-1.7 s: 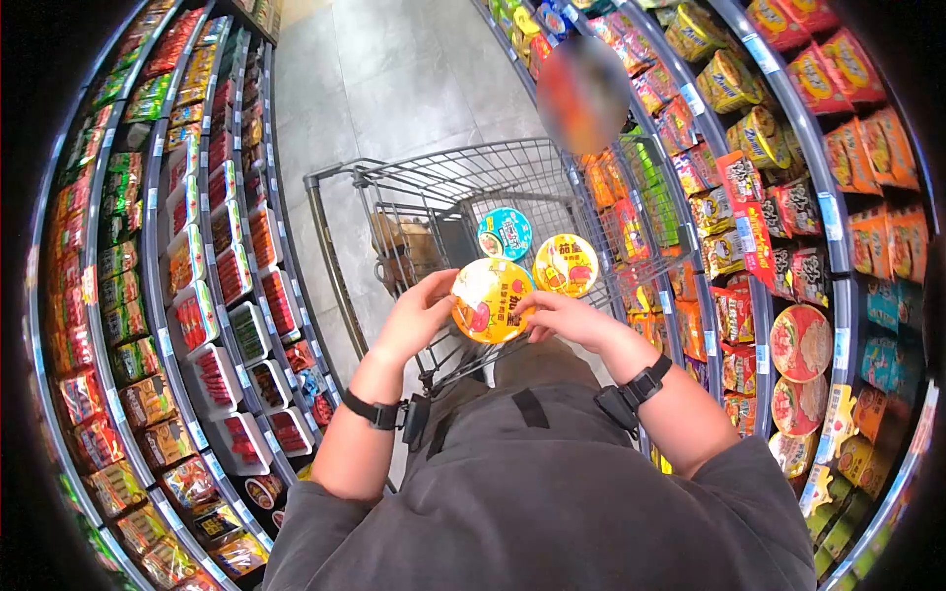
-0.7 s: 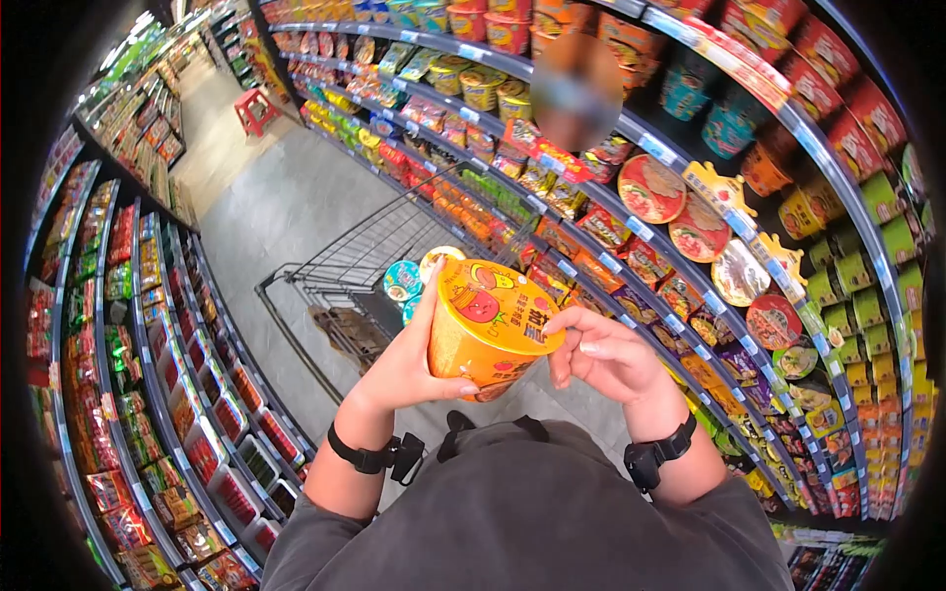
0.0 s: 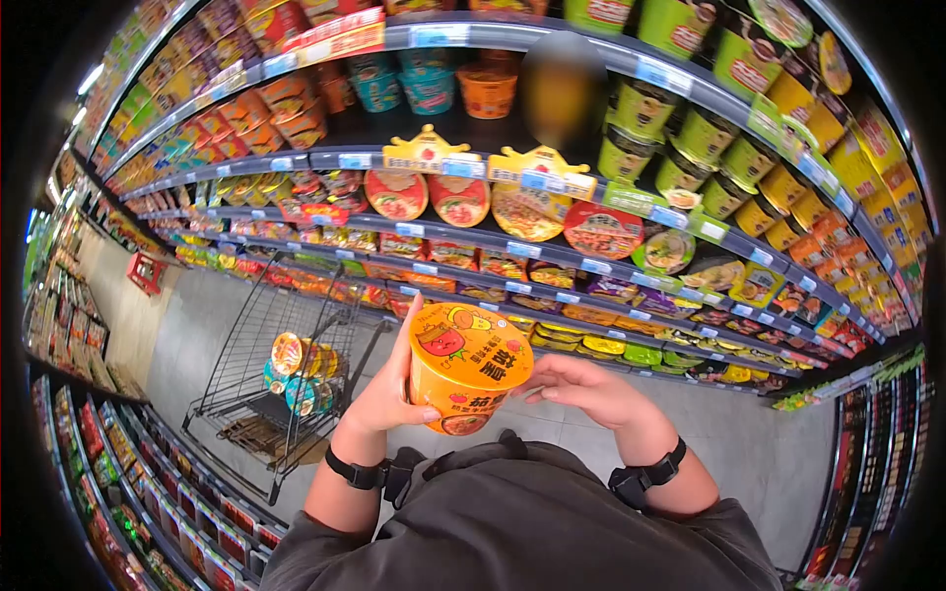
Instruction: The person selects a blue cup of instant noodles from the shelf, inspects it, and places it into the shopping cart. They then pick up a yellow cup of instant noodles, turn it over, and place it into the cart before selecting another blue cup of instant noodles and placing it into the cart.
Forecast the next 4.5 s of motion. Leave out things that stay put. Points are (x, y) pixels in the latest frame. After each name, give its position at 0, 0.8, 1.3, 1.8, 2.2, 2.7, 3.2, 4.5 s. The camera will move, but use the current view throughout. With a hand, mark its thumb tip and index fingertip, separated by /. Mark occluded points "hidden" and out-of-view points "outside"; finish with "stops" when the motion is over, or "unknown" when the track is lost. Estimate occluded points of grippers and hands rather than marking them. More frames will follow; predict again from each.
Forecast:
orange noodle cup with yellow lid: (466, 366) (527, 253) (483, 120) (475, 122) (478, 127) (474, 132) (476, 122) (468, 113)
left hand: (441, 416)/(421, 300) (509, 273)/(492, 206) (456, 143)/(446, 86) (453, 120)/(453, 102) (455, 123)/(455, 105) (447, 135)/(453, 109) (447, 131)/(453, 102) (318, 334)/(316, 309)
right hand: (546, 395)/(520, 380) (574, 293)/(560, 252) (518, 142)/(523, 113) (507, 132)/(515, 102) (506, 132)/(515, 103) (500, 142)/(514, 113) (505, 145)/(516, 114) (564, 337)/(546, 322)

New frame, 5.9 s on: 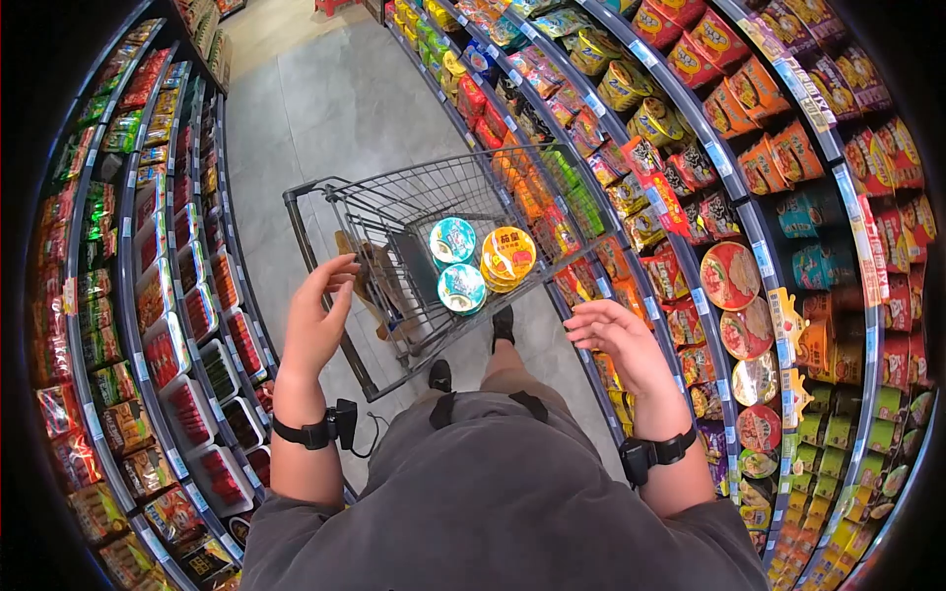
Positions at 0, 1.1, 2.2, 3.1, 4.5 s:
orange noodle cup with yellow lid: (507, 254) (510, 249) (502, 225) (486, 263) (789, 413)
left hand: (347, 284)/(349, 256) (490, 250)/(484, 248) (481, 232)/(476, 221) (464, 336)/(426, 205) (767, 442)/(804, 392)
right hand: (595, 325)/(578, 309) (543, 244)/(535, 249) (531, 225)/(527, 234) (588, 297)/(554, 304) (781, 480)/(795, 438)

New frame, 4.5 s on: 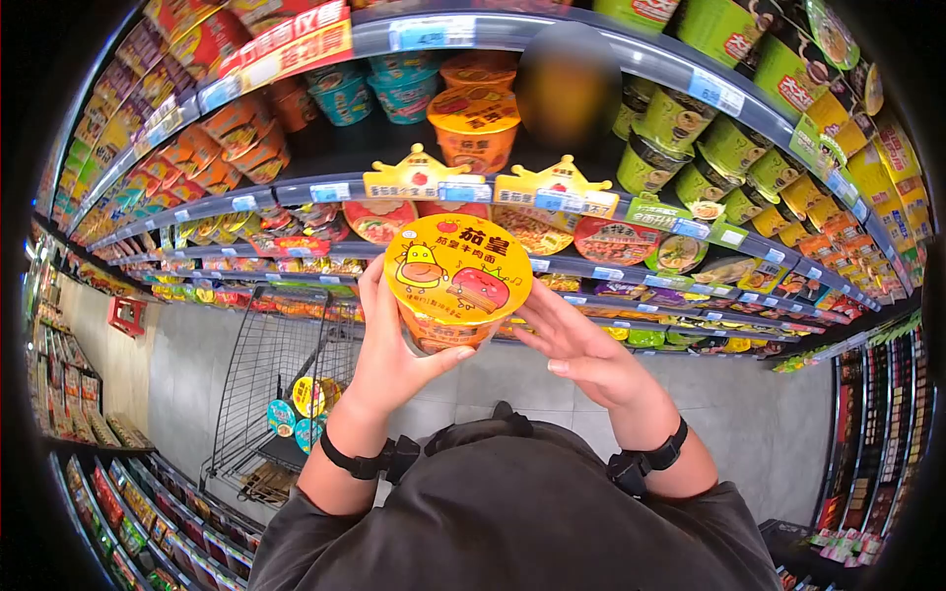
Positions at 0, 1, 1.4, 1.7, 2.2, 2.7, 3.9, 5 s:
orange noodle cup with yellow lid: (455, 281) (456, 95) (460, 91) (471, 93) (474, 99) (461, 77) stops
left hand: (468, 351)/(406, 254) (451, 166)/(418, 108) (456, 125)/(433, 86) (463, 121)/(458, 100) (462, 128)/(445, 93) (450, 173)/(399, 104) (228, 454)/(188, 431) (213, 527)/(198, 518)
right hand: (551, 369)/(527, 274) (539, 163)/(525, 92) (529, 121)/(522, 73) (531, 116)/(521, 72) (544, 133)/(537, 81) (604, 213)/(584, 155) (372, 387)/(353, 361) (226, 455)/(224, 452)

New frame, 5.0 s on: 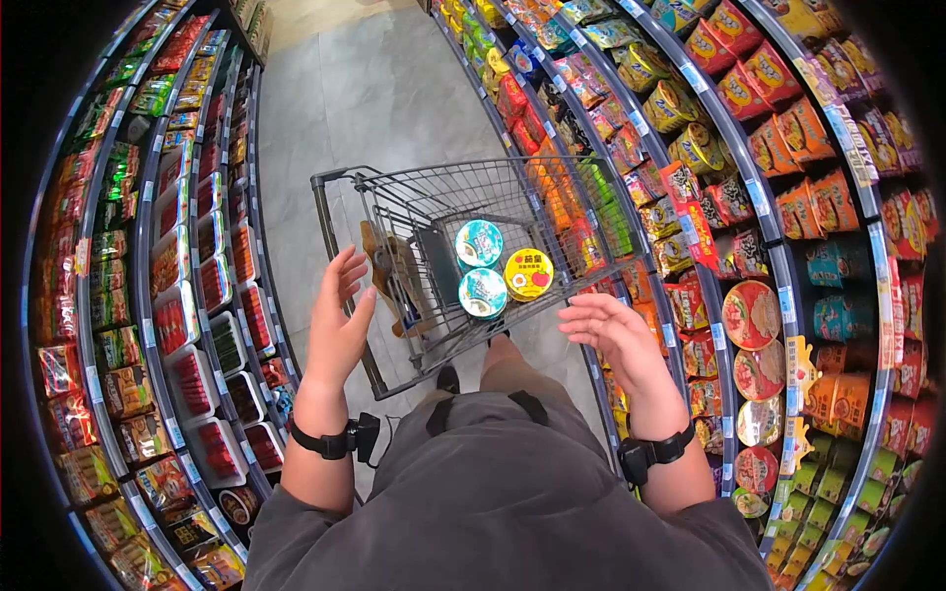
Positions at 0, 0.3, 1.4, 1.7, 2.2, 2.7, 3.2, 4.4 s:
teal noodle cup: (479, 244) (479, 244) (479, 240) (475, 226) (468, 247) (510, 328) (642, 392) (790, 434)
left hand: (371, 291)/(353, 248) (399, 251)/(385, 217) (465, 242)/(459, 242) (461, 223)/(456, 219) (427, 256)/(426, 218) (485, 397)/(464, 264) (619, 447)/(633, 317) (784, 466)/(806, 387)
right hand: (593, 321)/(574, 300) (577, 256)/(559, 246) (502, 240)/(494, 239) (504, 236)/(494, 232) (519, 246)/(511, 251) (593, 338)/(584, 341) (694, 439)/(681, 413) (772, 492)/(786, 448)

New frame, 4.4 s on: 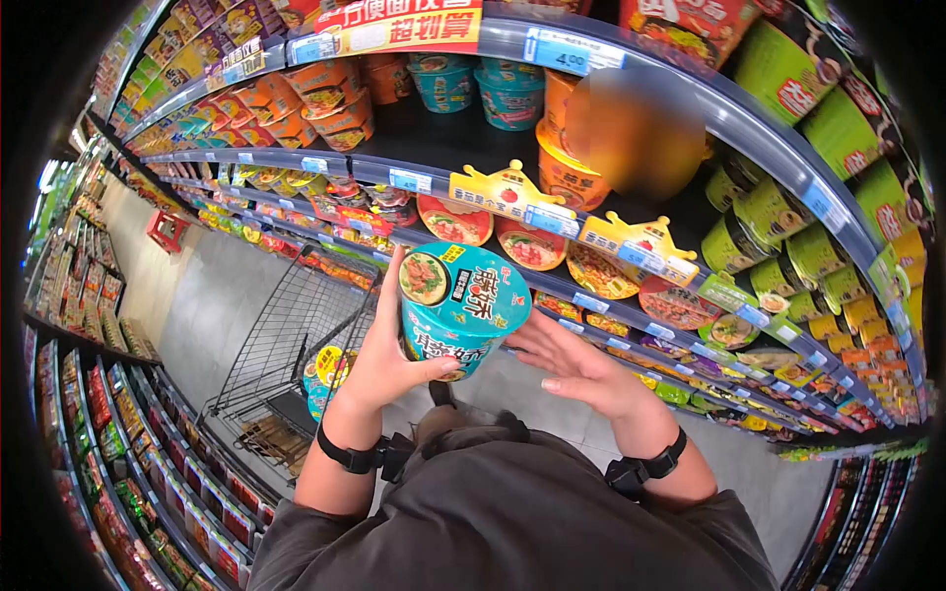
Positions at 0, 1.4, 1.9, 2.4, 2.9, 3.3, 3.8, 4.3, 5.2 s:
teal noodle cup: (458, 307) (406, 133) (395, 132) (396, 121) stops
left hand: (461, 364)/(399, 249) (394, 149)/(392, 108) (383, 143)/(377, 110) (378, 154)/(362, 111) (379, 225)/(354, 180) (371, 339)/(335, 295) (299, 406)/(267, 372) (227, 496)/(203, 476) (214, 499)/(198, 485)
right hand: (546, 388)/(526, 306) (428, 155)/(446, 114) (417, 157)/(434, 120) (426, 164)/(435, 119) (518, 260)/(494, 235) (572, 340)/(548, 323) (509, 368)/(486, 357) (312, 438)/(304, 431) (246, 448)/(244, 446)

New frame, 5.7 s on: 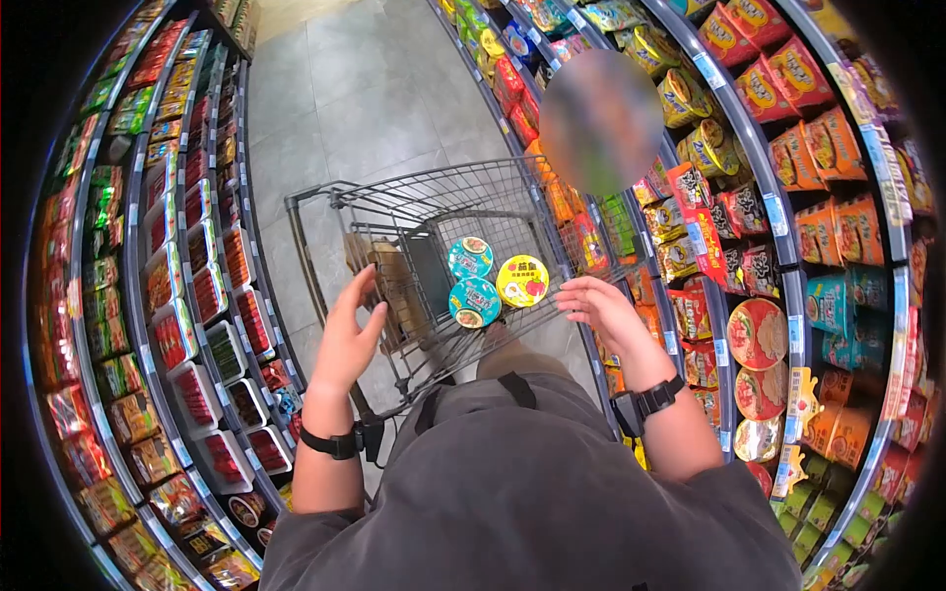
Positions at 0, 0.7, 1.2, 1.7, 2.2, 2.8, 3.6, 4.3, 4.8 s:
yellow tomato-egg noodle cup: (522, 281) (525, 274) (525, 275) (506, 264) (439, 365) (510, 471) (716, 521) (765, 535) (799, 521)
left hand: (380, 306)/(369, 265) (509, 278)/(506, 265) (512, 273)/(510, 263) (479, 265)/(483, 242) (383, 426)/(366, 367) (483, 525)/(490, 458) (715, 538)/(750, 489) (754, 546)/(779, 517) (774, 535)/(817, 502)
right hand: (578, 292)/(564, 286) (543, 276)/(539, 279) (545, 278)/(541, 282) (536, 263)/(546, 259) (476, 331)/(482, 311) (556, 475)/(540, 463) (726, 546)/(721, 521) (756, 570)/(766, 542) (773, 560)/(798, 540)

